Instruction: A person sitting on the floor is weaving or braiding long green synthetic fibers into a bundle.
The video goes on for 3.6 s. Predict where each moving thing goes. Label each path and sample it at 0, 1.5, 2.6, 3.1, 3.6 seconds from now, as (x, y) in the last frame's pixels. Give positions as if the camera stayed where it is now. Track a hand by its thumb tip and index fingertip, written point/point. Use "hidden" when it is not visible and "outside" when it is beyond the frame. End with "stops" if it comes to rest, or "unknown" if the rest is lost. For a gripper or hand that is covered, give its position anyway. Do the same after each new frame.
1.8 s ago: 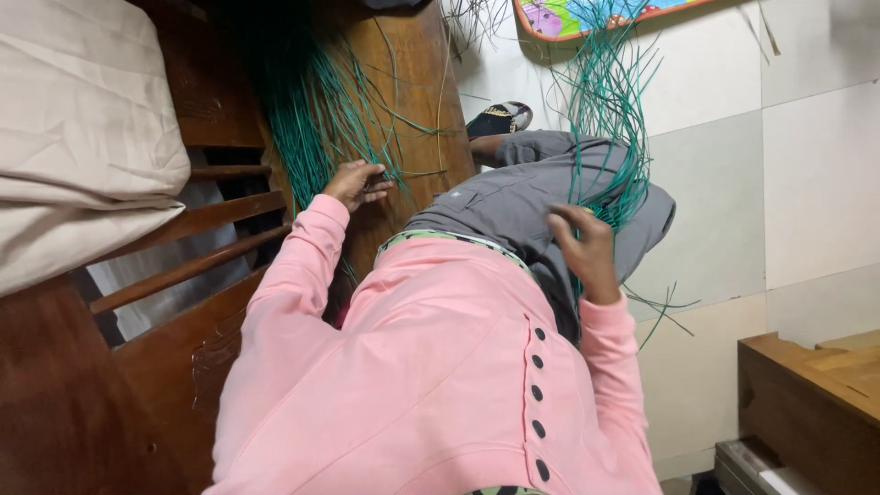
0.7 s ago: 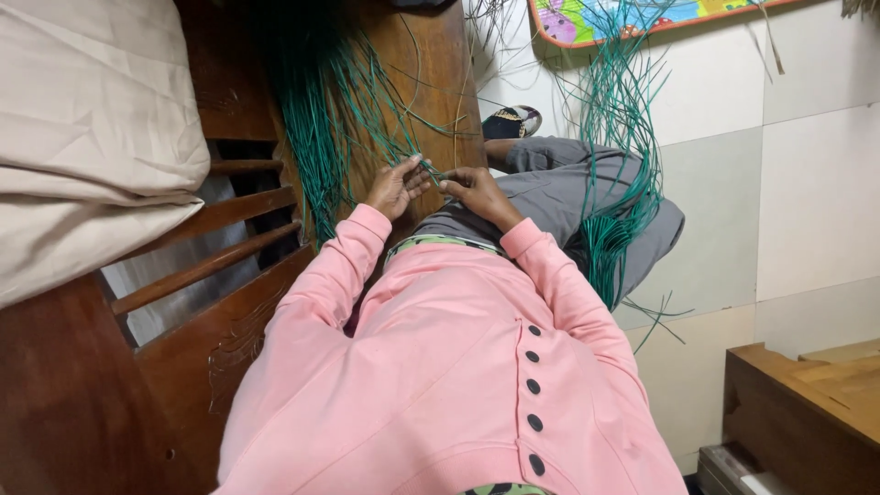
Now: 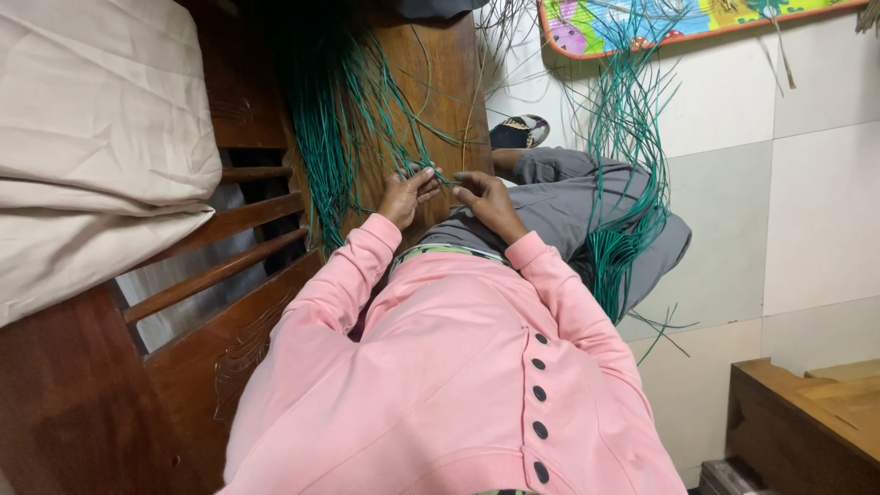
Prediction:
loose bundle of green fibers: (327, 127) (353, 115) (380, 109) stops
single green fiber strand: (440, 179) (439, 167) (438, 196) (437, 191) (433, 199)
left hand: (432, 167)/(424, 165) (377, 157)/(354, 153) (407, 146)/(401, 166) stops
right hand: (452, 193)/(453, 177) (463, 169)/(457, 171) (445, 203)/(441, 206) (439, 198)/(443, 203) (439, 210)/(432, 213)

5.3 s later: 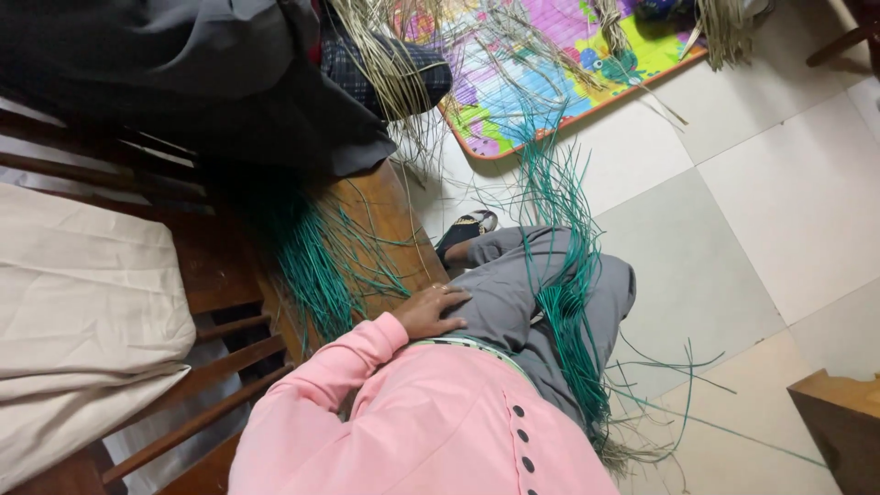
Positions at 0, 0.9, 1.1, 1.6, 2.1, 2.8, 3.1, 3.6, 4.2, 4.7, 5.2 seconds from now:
single green fiber strand: hidden (701, 461) (696, 464) (542, 334) (543, 340) (547, 333) (563, 327) (502, 226) (516, 261) (550, 293) (620, 314)
left hand: (464, 324)/(470, 298) (509, 361)/(505, 356) (505, 351)/(500, 350) (532, 343)/(529, 340) (533, 339)/(534, 336) (543, 329)/(535, 335) (545, 332)/(534, 338) (448, 254)/(450, 265) (410, 206)/(417, 215) (333, 175)/(340, 179) (560, 312)/(564, 319)

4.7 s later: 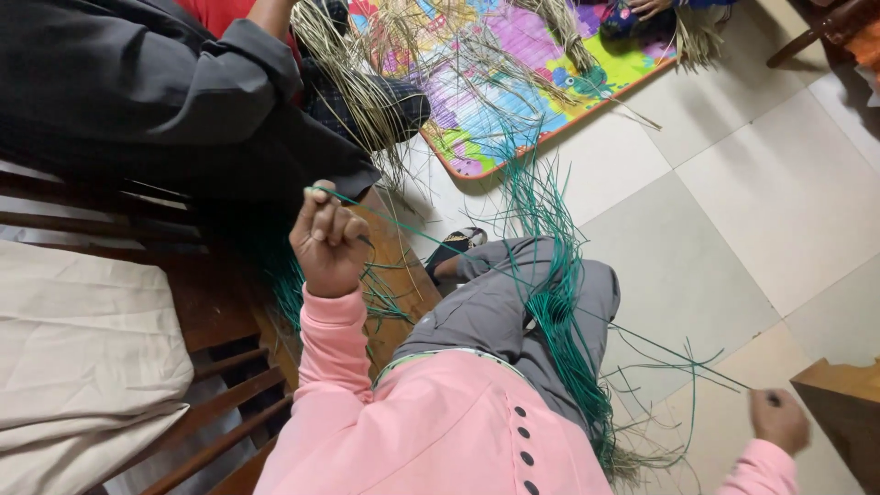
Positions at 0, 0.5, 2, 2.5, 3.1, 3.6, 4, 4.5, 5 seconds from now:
single green fiber strand: (536, 289) (606, 302) (553, 277) (476, 297) (564, 294) (552, 293) (580, 283) (545, 260) (514, 281)
left hand: (306, 193)/(313, 196) (546, 305)/(550, 311) (431, 232)/(422, 251) (245, 209)/(259, 231) (544, 297)/(547, 293) (547, 294)/(548, 302) (528, 277)/(537, 294) (415, 207)/(423, 212) (324, 172)/(335, 178)
right hand: (753, 383)/(755, 390) (699, 320)/(697, 304) (661, 321)/(661, 320) (681, 367)/(689, 370) (611, 298)/(593, 290) (553, 297)/(551, 291) (630, 275)/(630, 277) (703, 320)/(700, 324) (757, 403)/(750, 408)

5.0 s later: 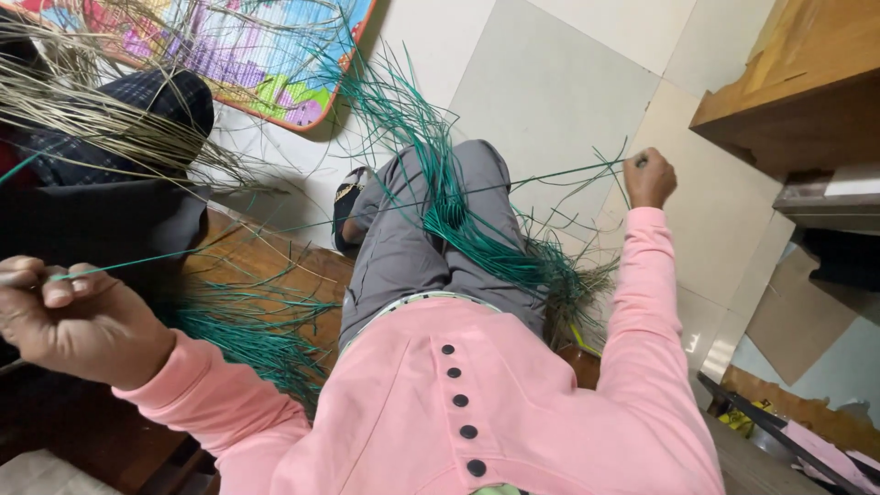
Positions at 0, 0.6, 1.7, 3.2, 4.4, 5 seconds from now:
single green fiber strand: (357, 216) (445, 237) (380, 208) (455, 180) (440, 181) hidden
left hand: outside/(23, 282) (445, 248)/(438, 250) (72, 235)/(81, 243) (224, 248)/(228, 253) (439, 185)/(440, 184) (426, 185)/(429, 186)
right hand: (637, 155)/(635, 163) (441, 241)/(438, 238) (608, 168)/(608, 174) (632, 125)/(618, 126) (446, 187)/(446, 179) (457, 198)/(459, 197)

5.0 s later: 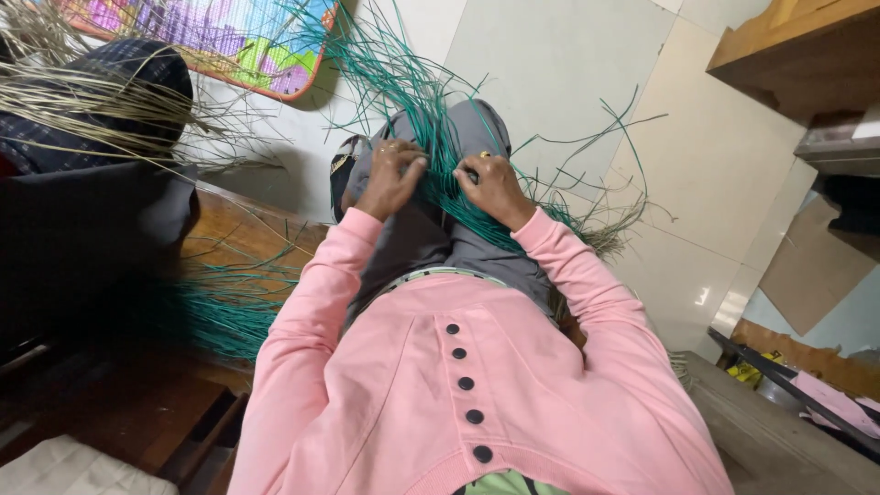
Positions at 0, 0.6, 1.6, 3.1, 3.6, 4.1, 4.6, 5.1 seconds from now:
left hand: (423, 158)/(427, 159) (431, 174)/(425, 180) (433, 174)/(423, 180) (444, 183)/(439, 189) (445, 184)/(440, 183) (445, 187)/(439, 186) (443, 187)/(439, 187) (440, 181)/(434, 186)
right hand: (456, 172)/(458, 170) (450, 172)/(456, 170) (439, 181)/(442, 176) (457, 190)/(469, 210) (455, 197)/(452, 193) (448, 172)/(452, 154) (447, 170)/(450, 170) (446, 191)/(450, 185)

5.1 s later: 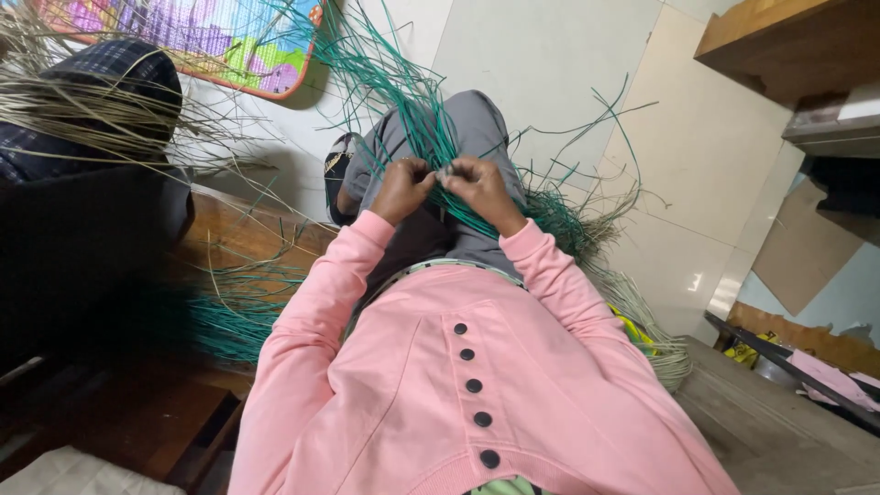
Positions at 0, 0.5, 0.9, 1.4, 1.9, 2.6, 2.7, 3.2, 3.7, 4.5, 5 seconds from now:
right hand: (441, 184)/(445, 178) (448, 184)/(451, 193) (441, 165)/(443, 155) (441, 169)/(442, 165) (439, 184)/(444, 181) (449, 185)/(456, 205) (448, 183)/(453, 196) (439, 165)/(445, 149) (442, 169)/(447, 165) (446, 185)/(453, 198) (443, 167)/(442, 153)

